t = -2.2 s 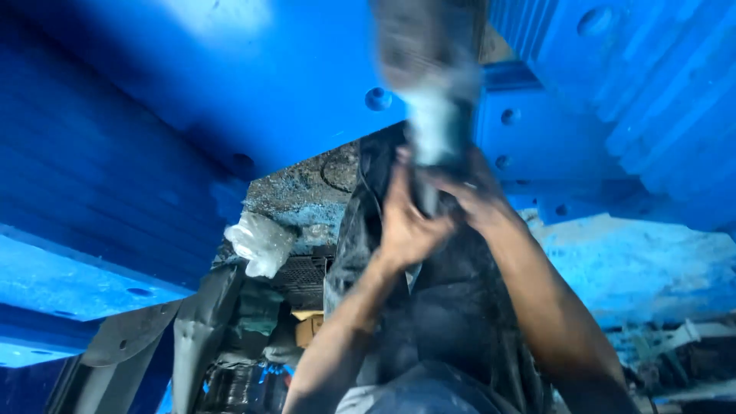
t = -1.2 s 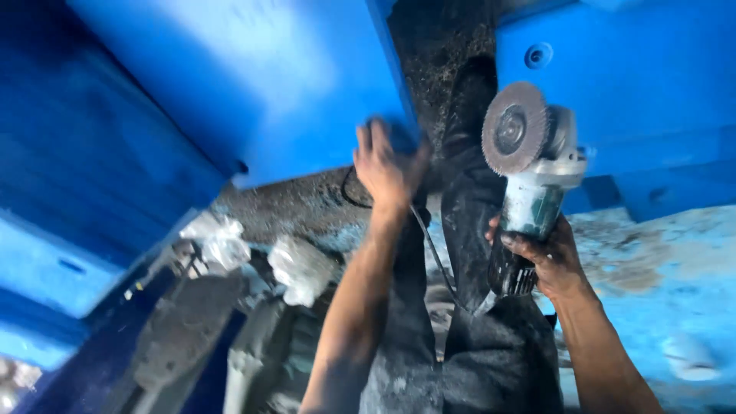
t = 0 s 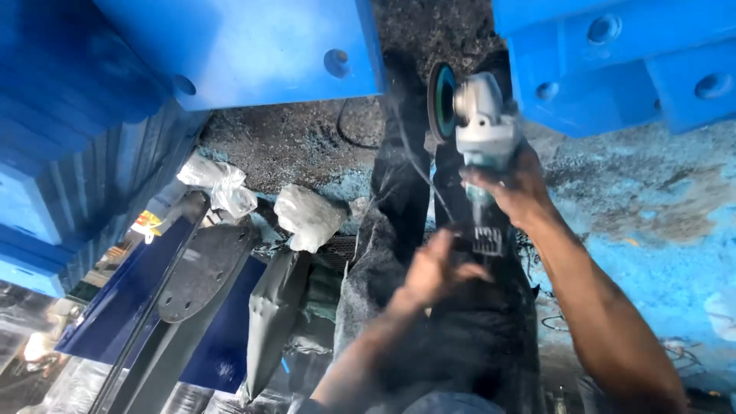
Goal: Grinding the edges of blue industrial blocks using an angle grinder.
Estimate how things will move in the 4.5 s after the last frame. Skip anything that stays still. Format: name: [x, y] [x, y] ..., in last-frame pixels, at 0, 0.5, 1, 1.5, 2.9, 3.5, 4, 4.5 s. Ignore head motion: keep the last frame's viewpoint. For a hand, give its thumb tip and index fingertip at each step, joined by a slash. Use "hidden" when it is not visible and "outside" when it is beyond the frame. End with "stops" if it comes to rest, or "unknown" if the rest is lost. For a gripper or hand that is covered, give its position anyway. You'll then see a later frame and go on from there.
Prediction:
angle grinder: [483, 155] [424, 77] [457, 154] outside outside outside [436, 109] [426, 179]
blue square block with corner holes: [247, 29] [237, 28] [255, 26] outside outside outside outside [209, 75]
left hand: [465, 254]/[441, 216] [250, 47]/outside [247, 52]/outside [266, 38]/outside outside outside unknown
right hand: [465, 181]/[481, 141] [411, 111]/[416, 97] [440, 170]/[449, 133] [405, 15]/outside outside outside [413, 114]/[423, 90] [413, 192]/[413, 179]

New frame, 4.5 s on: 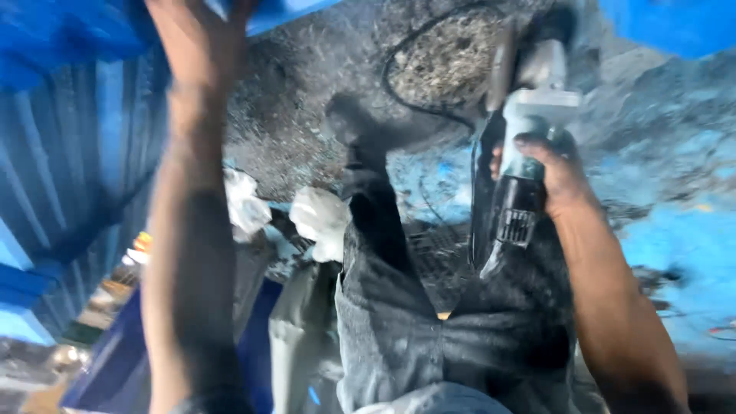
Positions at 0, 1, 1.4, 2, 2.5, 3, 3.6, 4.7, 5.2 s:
angle grinder: [531, 136] [472, 157] [513, 131] [527, 23] [489, 105] [480, 135] outside [488, 76] [591, 132]
blue square block with corner holes: [259, 9] outside outside outside outside outside outside outside outside
left hand: [266, 38]/outside outside outside outside outside outside outside outside outside
right hand: [519, 152]/[507, 142] [463, 168]/[451, 143] [496, 144]/[492, 121] [513, 26]/outside [473, 110]/[477, 71] [468, 139]/[467, 105] [523, 7]/outside [474, 72]/[460, 69] [585, 138]/[557, 122]

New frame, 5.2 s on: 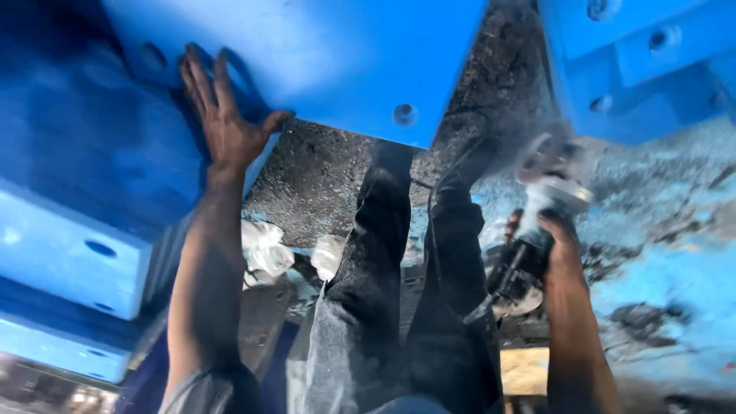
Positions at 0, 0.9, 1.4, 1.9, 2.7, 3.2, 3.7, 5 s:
angle grinder: [544, 216] [602, 242] [586, 229] [569, 217] [550, 240] [549, 221] [500, 205] [483, 149]
blue square block with corner holes: [305, 40] [416, 26] [412, 10] outside outside outside outside outside
left hand: [286, 111]/[215, 52] [431, 114]/[416, 106] [429, 116]/[431, 119] [390, 107]/[396, 113] [428, 76]/outside outside outside outside
right hand: [538, 223]/[522, 204] [612, 240]/[585, 231] [593, 223]/[568, 216] [576, 208]/[550, 208] [558, 241]/[538, 234] [552, 230]/[530, 216] [489, 213]/[482, 191] [468, 163]/[471, 133]

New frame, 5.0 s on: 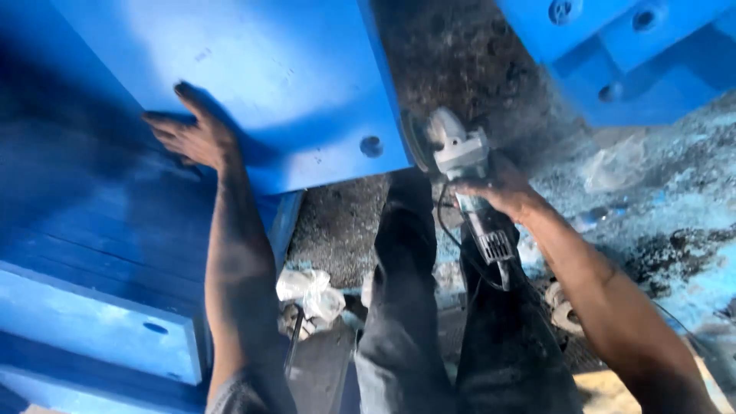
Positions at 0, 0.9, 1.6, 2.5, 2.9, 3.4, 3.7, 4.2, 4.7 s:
angle grinder: [468, 175] outside [526, 184] [431, 240] [464, 45] [455, 30] [434, 175] [436, 92] [432, 158]
blue square block with corner holes: [241, 69] [223, 3] [264, 84] [259, 94] [235, 33] [232, 37] [233, 40] [247, 85] [249, 82]
left hand: [183, 90]/[138, 115] [199, 94]/[158, 117] [246, 134]/[216, 160] [322, 91]/[274, 59] [331, 82]/[279, 47] [335, 90]/[274, 53] [329, 92]/[273, 54] [324, 92]/[274, 60] [318, 92]/[273, 57]
right hand: [455, 191]/[454, 162] outside [517, 201]/[506, 186] [419, 240]/[417, 221] [452, 60]/[436, 49] [440, 48]/[439, 23] [418, 180]/[425, 151] [427, 83]/[423, 76] [417, 178]/[419, 140]

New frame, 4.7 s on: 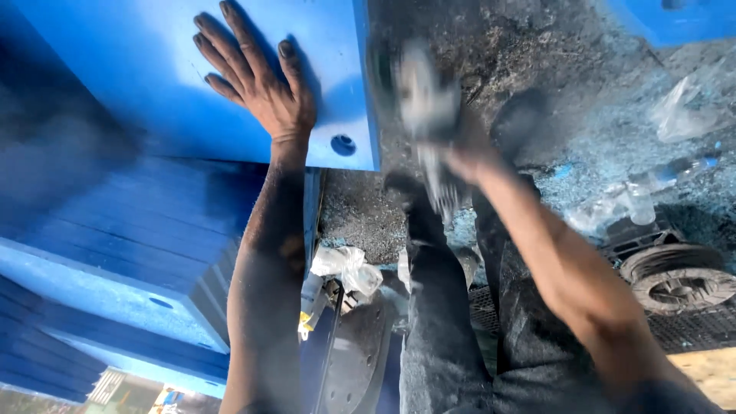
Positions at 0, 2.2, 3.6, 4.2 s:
angle grinder: [430, 121] [423, 233] [512, 228] [456, 230]
blue square block with corner holes: [213, 58] [350, 144] [265, 51] [265, 51]
left hand: [287, 58]/[230, 25] [308, 159]/[309, 146] [502, 350]/[450, 294] [451, 392]/[411, 323]
right hand: [412, 145]/[416, 101] [410, 244]/[414, 226] [491, 233]/[493, 220] [436, 242]/[439, 211]

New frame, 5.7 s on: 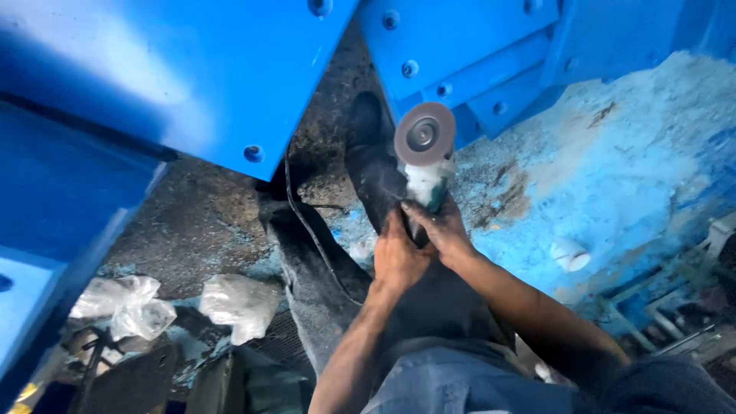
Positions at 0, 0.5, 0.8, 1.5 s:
angle grinder: [427, 178] [387, 166] [292, 194] [206, 174]
blue square block with corner holes: [195, 58] [195, 58] [195, 58] outside
left hand: [430, 245]/[394, 211] [425, 222]/[372, 203] [354, 243]/[300, 230] [270, 215]/[221, 208]
right hand: [406, 211]/[418, 188] [440, 172]/[430, 162] [390, 128]/[391, 106] outside

